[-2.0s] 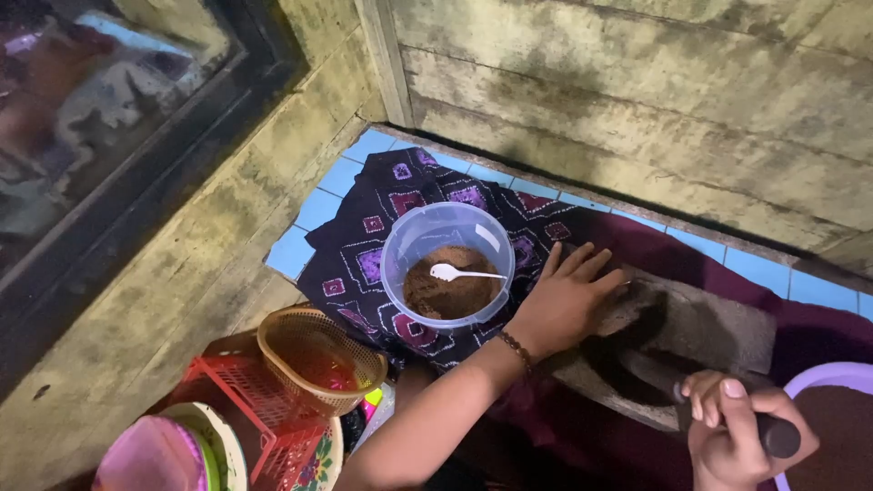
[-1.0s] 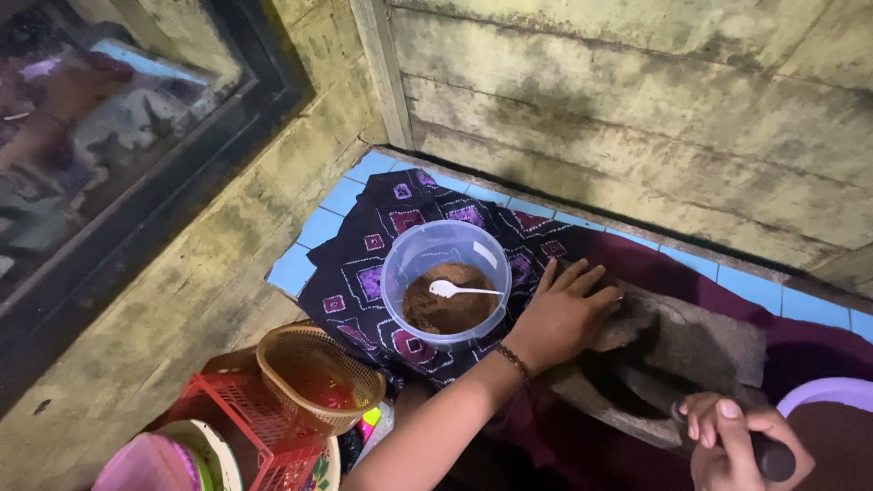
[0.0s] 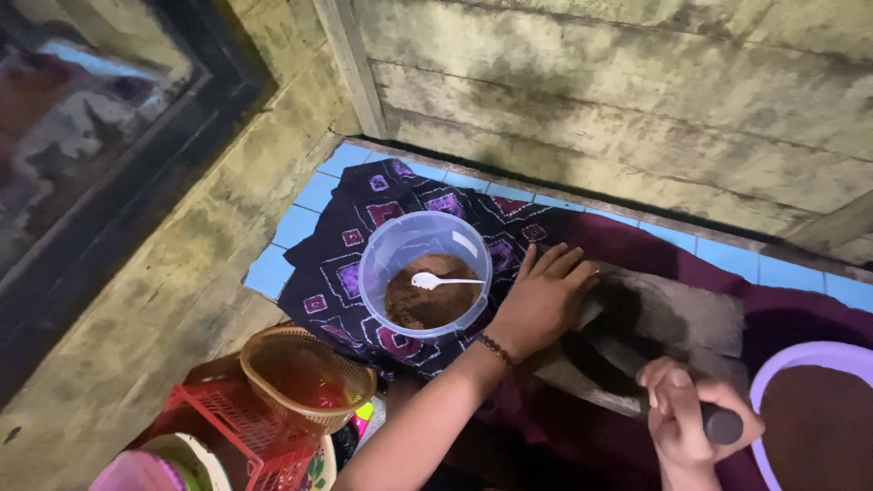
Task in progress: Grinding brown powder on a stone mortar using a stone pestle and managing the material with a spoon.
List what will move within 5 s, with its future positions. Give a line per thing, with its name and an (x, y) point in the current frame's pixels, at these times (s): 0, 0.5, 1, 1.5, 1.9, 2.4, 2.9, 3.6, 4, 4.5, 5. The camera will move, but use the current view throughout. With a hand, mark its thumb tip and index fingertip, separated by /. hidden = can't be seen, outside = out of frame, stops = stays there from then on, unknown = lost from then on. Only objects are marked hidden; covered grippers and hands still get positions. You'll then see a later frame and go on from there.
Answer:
long dark stone pestle: (652, 375) (650, 375) (674, 399) (676, 397) (664, 385) (653, 384) (655, 377) (670, 383) (714, 407) (724, 417) (682, 406)
right hand: (673, 374)/(678, 410) (656, 366)/(664, 387) (716, 416)/(726, 446) (722, 406)/(723, 440) (692, 387)/(699, 420) (684, 386)/(675, 424) (685, 378)/(691, 410) (693, 376)/(691, 409) (770, 418)/(785, 437) (793, 438)/(795, 474) (717, 415)/(723, 436)

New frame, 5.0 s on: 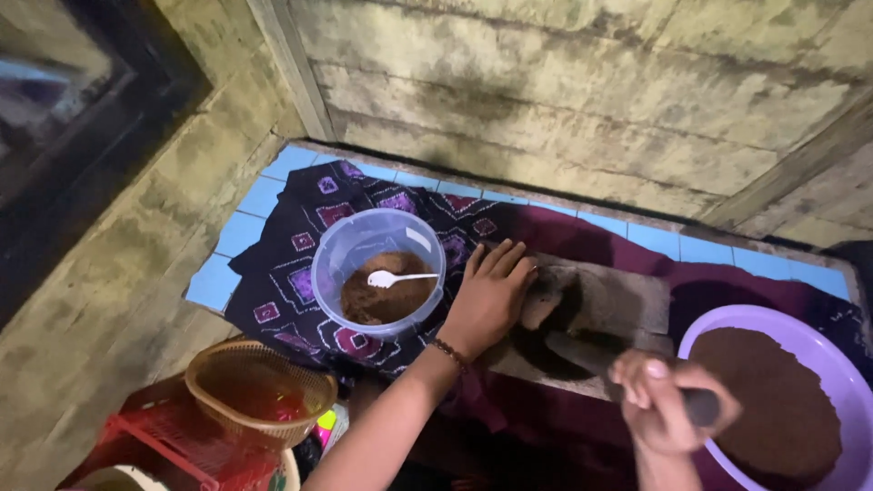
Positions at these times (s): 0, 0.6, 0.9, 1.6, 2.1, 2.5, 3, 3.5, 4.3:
long dark stone pestle: (621, 371) (615, 361) (597, 344) (606, 346) (604, 333) (637, 362) (616, 359) (612, 356) (626, 369)
right hand: (649, 375)/(655, 392) (643, 362)/(666, 375) (617, 340)/(617, 357) (631, 339)/(636, 363) (620, 320)/(633, 345) (682, 366)/(677, 405) (645, 361)/(649, 379) (634, 350)/(639, 381) (665, 362)/(676, 382)

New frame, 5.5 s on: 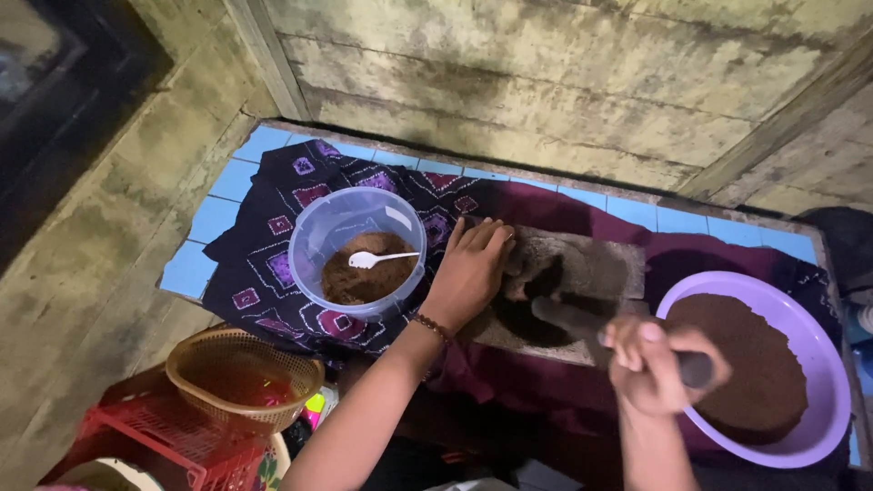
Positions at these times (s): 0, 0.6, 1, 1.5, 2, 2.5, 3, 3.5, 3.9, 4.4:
long dark stone pestle: (610, 336) (605, 326) (582, 303) (572, 301) (618, 302) (619, 308) (641, 322) (619, 334) (572, 321) (568, 287)
left hand: (512, 245)/(511, 234) (515, 244)/(513, 234) (503, 248)/(497, 233) (491, 256)/(491, 235) (495, 257)/(492, 234) (499, 252)/(496, 236) (505, 247)/(501, 252) (502, 247)/(497, 240) (496, 256)/(497, 238) (503, 256)/(503, 243)
right hand: (660, 340)/(649, 373) (639, 324)/(647, 338) (597, 280)/(607, 301) (582, 283)/(593, 302) (624, 289)/(635, 307) (654, 295)/(665, 318) (685, 314)/(675, 359) (661, 348)/(658, 379) (582, 310)/(594, 337) (534, 281)/(538, 290)

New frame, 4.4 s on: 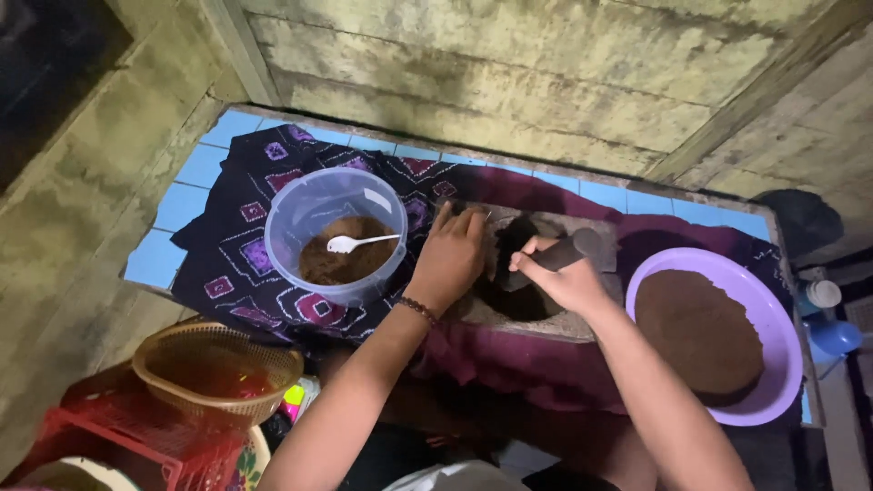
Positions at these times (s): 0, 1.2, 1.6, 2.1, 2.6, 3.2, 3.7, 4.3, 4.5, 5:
long dark stone pestle: (546, 261) (606, 207) (607, 208) (611, 204) (615, 202) stops
left hand: (482, 235)/(482, 221) (511, 246)/(519, 230) (517, 235)/(504, 243) (520, 239)/(502, 249) (516, 249)/(499, 254) (518, 249)/(502, 258) (520, 250)/(515, 253) (517, 244)/(498, 255) (522, 244)/(507, 255) (517, 240)/(507, 250)
right hand: (513, 257)/(517, 265) (621, 159)/(633, 171) stops

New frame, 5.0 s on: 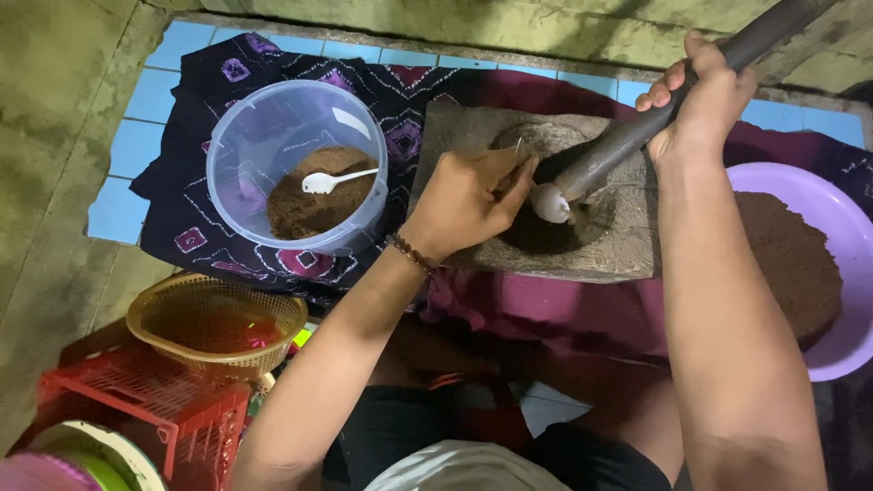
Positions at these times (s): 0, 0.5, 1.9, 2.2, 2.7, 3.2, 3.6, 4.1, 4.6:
left hand: (529, 167)/(516, 183) (530, 166)/(509, 188) (535, 164)/(513, 186) (536, 164)/(534, 169) (533, 150)/(517, 167) (526, 151)/(516, 168) (523, 144)/(502, 171) stops

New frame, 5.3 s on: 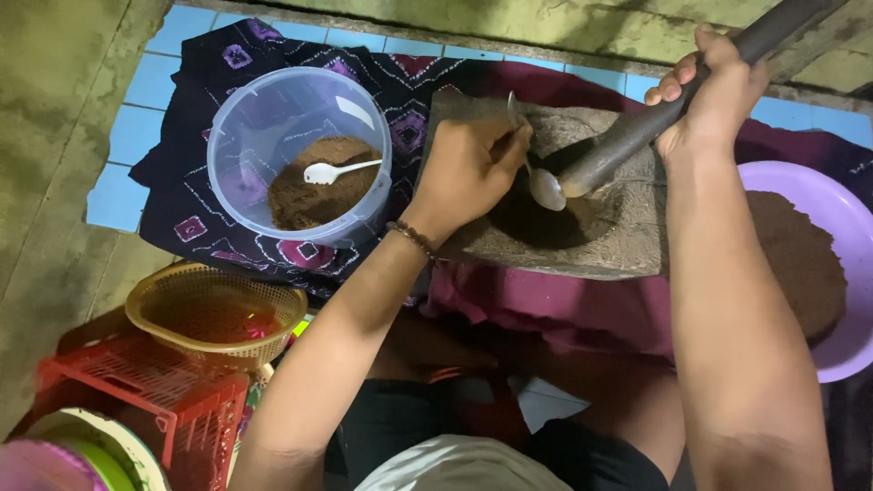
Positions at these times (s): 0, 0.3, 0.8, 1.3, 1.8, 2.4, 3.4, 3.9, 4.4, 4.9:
metal spoon: (531, 168) (529, 168) (530, 167) (530, 166) (535, 160) (529, 156) (530, 160) (528, 159) (528, 157) (529, 150)
left hand: (526, 132)/(501, 162) (525, 134)/(514, 154) (527, 128)/(503, 159) (527, 129)/(510, 158) (528, 122)/(510, 155) (524, 124)/(506, 155) (526, 135)/(522, 148) (525, 127)/(512, 148) (523, 120)/(524, 136) (522, 113)/(515, 146)

